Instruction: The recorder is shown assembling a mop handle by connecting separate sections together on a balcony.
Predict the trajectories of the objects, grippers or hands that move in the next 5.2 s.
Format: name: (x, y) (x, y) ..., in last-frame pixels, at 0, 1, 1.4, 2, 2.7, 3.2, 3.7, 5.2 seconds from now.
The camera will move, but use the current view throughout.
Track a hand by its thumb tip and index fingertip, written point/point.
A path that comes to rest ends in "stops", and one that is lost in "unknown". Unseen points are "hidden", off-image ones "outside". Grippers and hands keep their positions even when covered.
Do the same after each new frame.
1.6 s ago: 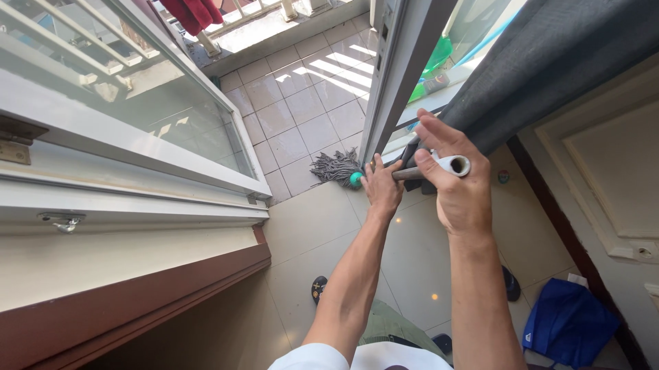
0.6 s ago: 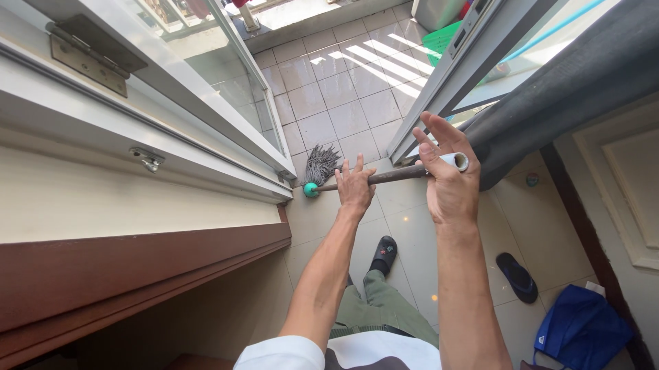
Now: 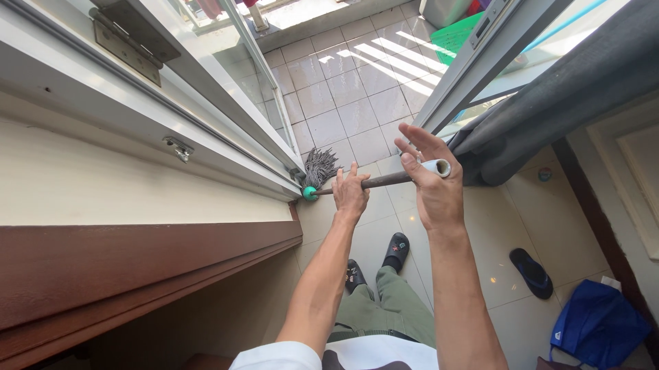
grey string mop with green collar: (332, 190) (400, 158) (451, 140) (450, 130) (384, 122) (334, 87) (296, 70) (319, 100)
left hand: (368, 192)/(370, 175) (441, 149)/(426, 117) (482, 139)/(472, 104) (459, 141)/(463, 109) (403, 143)/(406, 119) (364, 112)/(370, 98) (327, 107)/(321, 97) (360, 101)/(354, 113)
right hand: (403, 157)/(410, 129) (481, 99)/(486, 53) (540, 82)/(549, 37) (524, 96)/(527, 71) (442, 94)/(440, 82) (372, 61)/(372, 52) (312, 82)/(312, 71) (348, 99)/(345, 72)

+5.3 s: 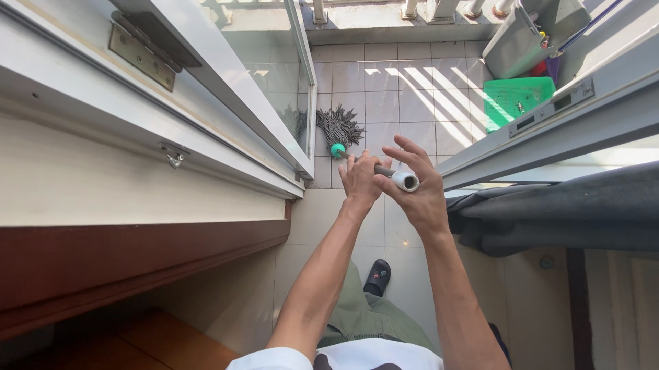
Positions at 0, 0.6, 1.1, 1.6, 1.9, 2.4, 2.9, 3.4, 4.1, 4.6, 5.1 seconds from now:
grey string mop with green collar: (347, 156) (362, 180) (357, 166) (343, 121) (326, 93) (316, 78) (322, 99) (342, 150) (348, 152) (340, 93) (335, 53)
left hand: (391, 162)/(383, 169) (391, 194)/(397, 180) (387, 180)/(382, 164) (370, 148)/(369, 137) (350, 129)/(349, 117) (340, 115)/(343, 103) (354, 147)/(348, 129) (379, 188)/(370, 180) (371, 174)/(366, 152) (362, 127)/(357, 111) (357, 89)/(353, 77)
right hand: (374, 181)/(385, 151) (395, 226)/(387, 202) (391, 205)/(376, 185) (358, 165)/(346, 144) (334, 137)/(323, 117) (319, 118)/(311, 95) (318, 155)/(315, 137) (344, 211)/(337, 190) (346, 198)/(346, 175) (336, 132)/(338, 111) (327, 81)/(330, 62)

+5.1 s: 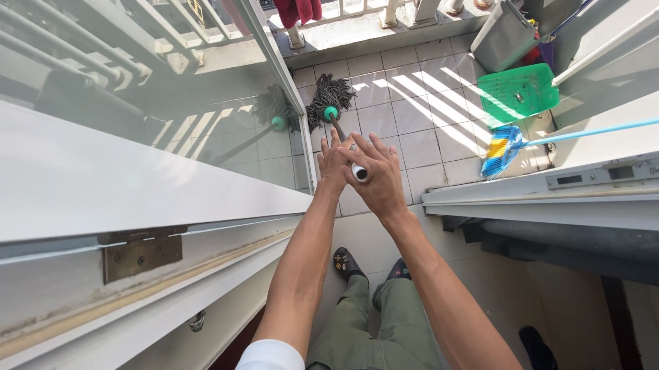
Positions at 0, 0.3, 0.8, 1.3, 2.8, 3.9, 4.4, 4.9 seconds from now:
grey string mop with green collar: (337, 126) (337, 100) (346, 53) (351, 49) (371, 166) (407, 83) (420, 47) (417, 49)
left hand: (364, 150)/(356, 135) (361, 133)/(354, 116) (368, 92)/(365, 77) (377, 85)/(375, 62) (416, 165)/(412, 152) (430, 115)/(425, 95) (434, 88)/(432, 75) (431, 96)/(432, 76)
right hand: (341, 172)/(340, 151) (344, 144)/(342, 126) (366, 88)/(366, 71) (379, 66)/(377, 51) (415, 153)/(401, 137) (430, 106)/(430, 95) (447, 78)/(447, 65) (452, 73)/(453, 56)

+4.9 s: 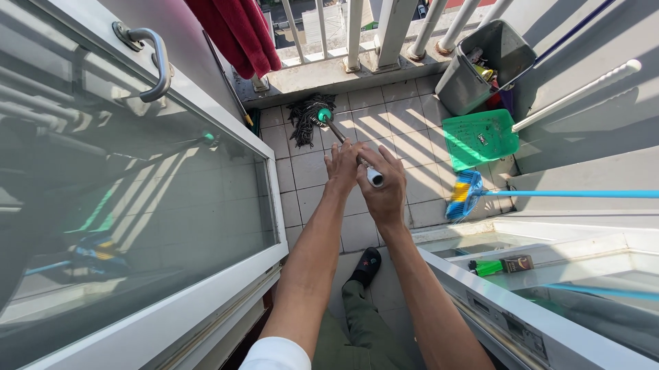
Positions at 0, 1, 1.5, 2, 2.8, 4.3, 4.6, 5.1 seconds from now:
grey string mop with green collar: (336, 131) (304, 176) (309, 225) (313, 234) (341, 163) (357, 113) (342, 127) (294, 162)
left hand: (363, 167)/(363, 145) (369, 206)/(367, 187) (373, 235)/(370, 224) (362, 250)/(363, 235) (380, 183)/(388, 171) (392, 150)/(393, 141) (382, 160)/(395, 138) (344, 182)/(360, 159)
right hand: (359, 169)/(358, 152) (337, 227)/(339, 205) (333, 250)/(338, 231) (326, 262)/(329, 247) (365, 185)/(373, 173) (369, 161)/(383, 144) (363, 173)/(375, 157) (337, 195)/(347, 178)

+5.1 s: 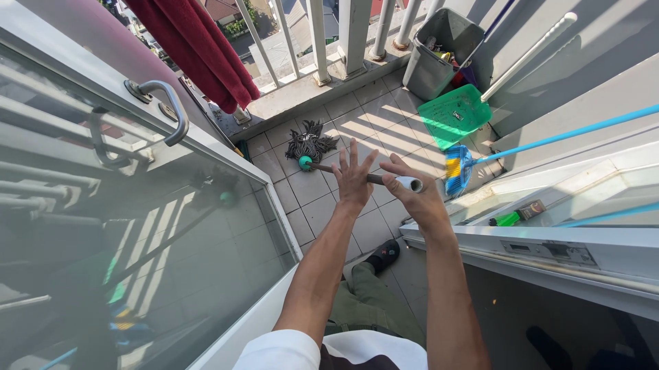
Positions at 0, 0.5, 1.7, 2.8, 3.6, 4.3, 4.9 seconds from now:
grey string mop with green collar: (324, 168) (308, 206) (309, 205) (430, 131) (459, 131) (375, 181) (320, 226)
left hand: (366, 177)/(377, 152) (358, 190)/(364, 171) (359, 194)/(347, 174) (453, 156)/(464, 130) (474, 162)/(490, 144) (414, 185)/(423, 147) (369, 214)/(367, 188)
right hand: (383, 180)/(383, 166) (374, 181)/(372, 172) (380, 183)/(382, 131) (507, 131)/(552, 72) (525, 138)/(557, 105) (455, 171)/(495, 118) (395, 207)/(407, 154)

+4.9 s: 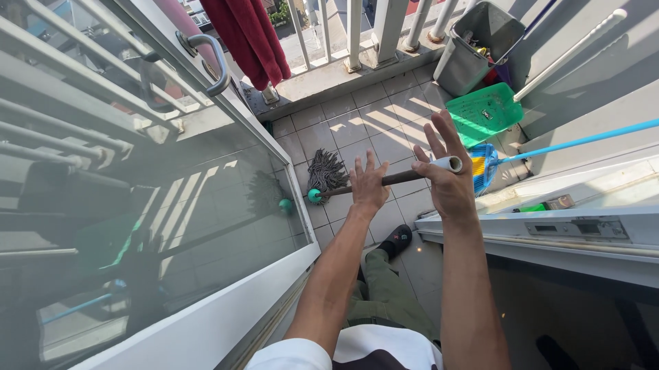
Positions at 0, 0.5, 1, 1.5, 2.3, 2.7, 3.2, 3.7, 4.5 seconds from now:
grey string mop with green collar: (340, 191) (332, 200) (371, 192) (437, 155) (479, 132) (447, 158) (387, 204) (344, 243) (374, 262)
left hand: (387, 188)/(388, 162) (384, 191)/(384, 176) (420, 188)/(424, 174) (466, 175)/(473, 152) (517, 157)/(520, 115) (485, 173)/(495, 125) (438, 201)/(441, 159) (403, 234)/(404, 200) (418, 238)/(419, 211)
right hand: (418, 171)/(436, 118) (412, 181)/(423, 132) (460, 168)/(485, 118) (514, 142)/(532, 109) (548, 129)/(590, 83) (530, 150)/(593, 87) (472, 199)/(528, 137) (440, 237)/(489, 178) (463, 267)/(479, 208)

